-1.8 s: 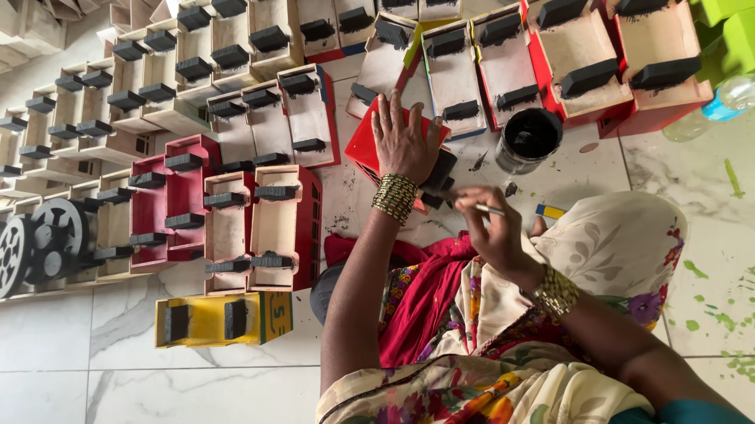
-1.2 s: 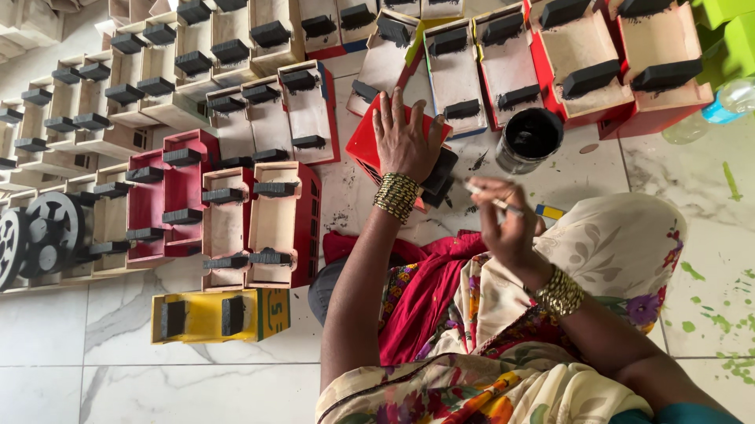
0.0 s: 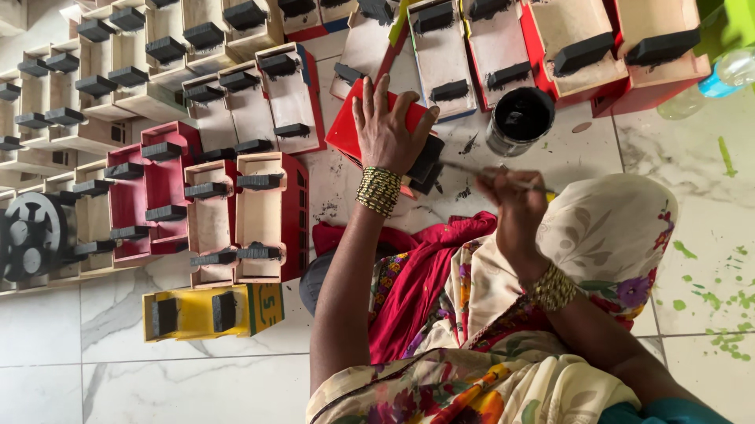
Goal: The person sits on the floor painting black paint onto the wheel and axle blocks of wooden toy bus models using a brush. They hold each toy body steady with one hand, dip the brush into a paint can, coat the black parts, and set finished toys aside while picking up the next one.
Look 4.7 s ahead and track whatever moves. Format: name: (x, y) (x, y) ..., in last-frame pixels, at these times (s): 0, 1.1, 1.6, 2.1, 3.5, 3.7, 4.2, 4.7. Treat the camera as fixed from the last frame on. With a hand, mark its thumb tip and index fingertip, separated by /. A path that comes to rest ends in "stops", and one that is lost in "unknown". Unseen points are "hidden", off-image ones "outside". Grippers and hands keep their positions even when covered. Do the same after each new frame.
red wooden toy bus: (380, 139) (409, 119) (395, 133) (398, 146) (358, 106) (360, 105) (349, 96) (342, 91)
thin paintbrush: (486, 175) (521, 168) (508, 199) (512, 217) (467, 93) (461, 127) (491, 159) (478, 150)
left hand: (434, 117)/(413, 103) (486, 85)/(452, 64) (469, 97)/(438, 79) (469, 113)/(448, 92) (430, 78)/(402, 55) (430, 76)/(403, 56) (426, 74)/(392, 39) (414, 77)/(380, 46)
right hand: (502, 184)/(510, 184) (511, 158)/(510, 156) (499, 192)/(503, 193) (499, 210)/(502, 212) (465, 92)/(475, 88) (450, 124)/(451, 126) (473, 156)/(479, 154) (475, 148)/(485, 147)

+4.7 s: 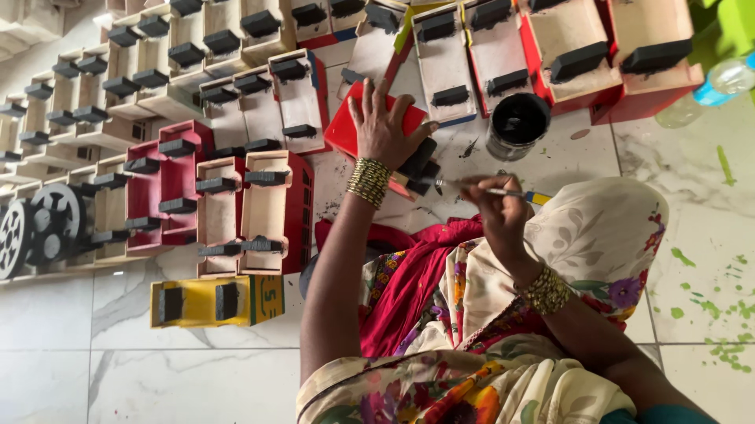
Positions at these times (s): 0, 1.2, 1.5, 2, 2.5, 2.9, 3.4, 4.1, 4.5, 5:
red wooden toy bus: (377, 137) (342, 138) (341, 137) (344, 137) (350, 132) (346, 125) (345, 130) (344, 129) (342, 132) (338, 137)
thin paintbrush: (478, 188) (412, 166) (425, 167) (416, 169) (503, 151) (496, 153) (498, 153) (439, 108) (430, 124) (439, 128)
left hand: (432, 129)/(407, 104) (360, 154)/(337, 122) (358, 152)/(335, 120) (364, 152)/(343, 120) (400, 114)/(366, 91) (368, 131)/(309, 77) (385, 100)/(351, 67) (385, 101)/(370, 78) (381, 102)/(367, 82) (373, 104)/(365, 86)
right hand: (476, 187)/(483, 187) (418, 167)/(427, 164) (432, 170)/(441, 167) (420, 170)/(427, 166) (503, 155)/(512, 154) (500, 154)/(509, 152) (502, 153)/(510, 150) (438, 109)/(447, 106) (427, 124)/(432, 122) (436, 129)/(446, 126)

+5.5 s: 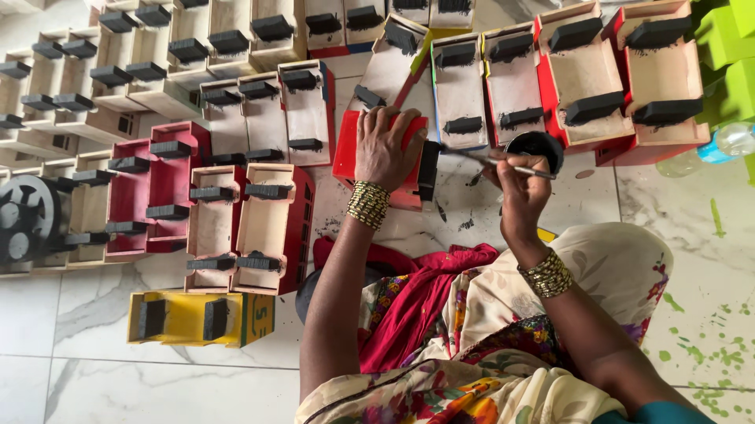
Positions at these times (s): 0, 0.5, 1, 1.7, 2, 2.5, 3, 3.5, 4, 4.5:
thin paintbrush: (501, 165) (488, 177) (448, 226) (467, 219) (451, 225) (501, 176) (502, 185) (483, 181) (483, 197) (468, 189)
right hand: (504, 165)/(512, 164) (499, 182)/(505, 180) (453, 235)/(451, 236) (467, 229)/(469, 231) (458, 238)/(456, 237) (508, 182)/(514, 182) (508, 192)/(515, 191) (486, 183)/(494, 180) (481, 197)/(485, 198) (472, 191)/(468, 189)

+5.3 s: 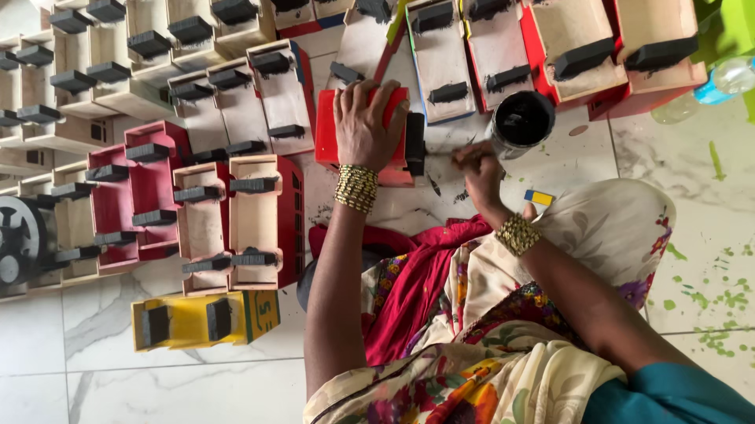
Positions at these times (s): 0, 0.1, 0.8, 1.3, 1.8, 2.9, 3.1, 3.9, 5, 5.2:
red wooden toy bus: (367, 135) (367, 137) (365, 132) (364, 131) (349, 134) (399, 187) (403, 178) (409, 173) (401, 170) (394, 174)
thin paintbrush: (458, 153) (456, 173) (466, 172) (463, 169) (478, 172) (538, 148) (525, 160) (489, 162) (495, 171) (495, 157)
left hand: (404, 104)/(393, 82) (403, 105)/(393, 82) (399, 103)/(390, 81) (400, 101)/(389, 79) (377, 101)/(329, 75) (331, 198)/(327, 183) (336, 182)/(332, 165) (342, 186)/(334, 170) (331, 176)/(327, 162) (330, 196)/(298, 186)
right hand: (459, 153)/(462, 146) (455, 168)/(459, 165) (467, 166)/(475, 162) (463, 163)/(471, 160) (479, 167)/(488, 163) (539, 147)/(551, 144) (528, 159)/(539, 156) (490, 164)/(494, 161) (493, 171)/(495, 171) (497, 155)/(504, 150)

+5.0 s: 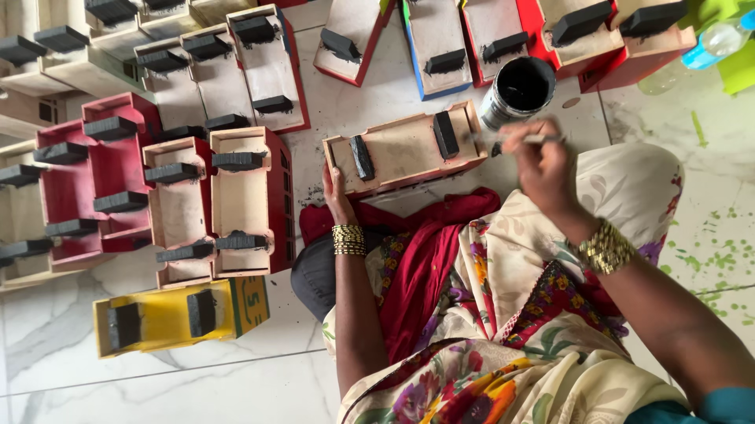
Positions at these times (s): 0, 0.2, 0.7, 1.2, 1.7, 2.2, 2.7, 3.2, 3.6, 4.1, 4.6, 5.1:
red wooden toy bus: (405, 152) (403, 150) (394, 149) (377, 145) (344, 153) (344, 187) (362, 163) (367, 120) (356, 118) stops
thin paintbrush: (517, 138) (514, 125) (563, 148) (595, 142) (532, 146) (490, 145) (540, 137) (561, 135) (491, 99) (467, 135) (431, 143) (430, 151)
left hand: (332, 158)/(325, 146) (335, 175)/(299, 164) (408, 123)/(405, 105) (361, 117)/(356, 115) (325, 160)/(316, 164) (286, 189)/(259, 176) (372, 135)/(325, 104) (382, 103)/(346, 83) (395, 98)/(356, 63) (383, 95)/(360, 69) (377, 94)/(358, 71) (375, 93)/(356, 70)
right hand: (514, 138)/(517, 138) (516, 122)/(523, 117) (564, 148)/(574, 143) (602, 143)/(610, 142) (540, 147)/(548, 140) (496, 146)/(503, 139) (551, 136)/(562, 133) (572, 136)/(582, 130) (489, 100)/(499, 96) (463, 134)/(471, 129) (424, 136)/(429, 136) (420, 151)/(427, 147)

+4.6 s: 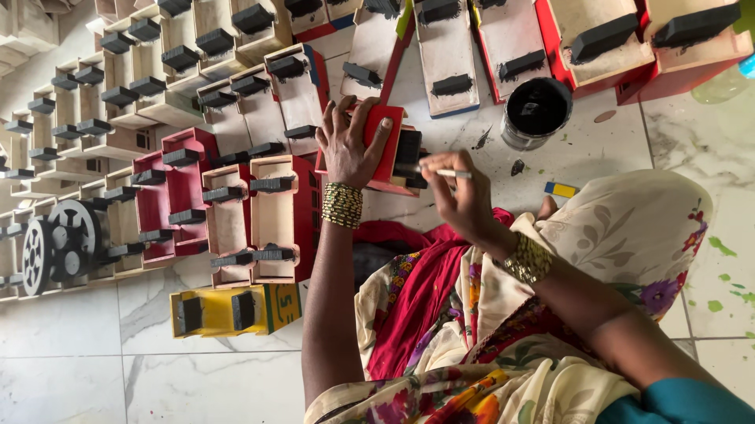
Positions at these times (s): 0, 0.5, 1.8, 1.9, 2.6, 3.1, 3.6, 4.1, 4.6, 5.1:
thin paintbrush: (436, 172) (435, 180) (484, 137) (484, 132) (466, 191) (461, 168) (437, 176) (480, 187) (461, 153) (458, 150)
right hand: (429, 166)/(435, 166) (425, 180)/(432, 176) (488, 140)/(495, 139) (485, 136)/(493, 134) (459, 190)/(466, 186) (453, 170)/(457, 168) (430, 173)/(431, 174) (473, 188)/(477, 186) (458, 149)/(465, 145) (462, 149)/(464, 145)

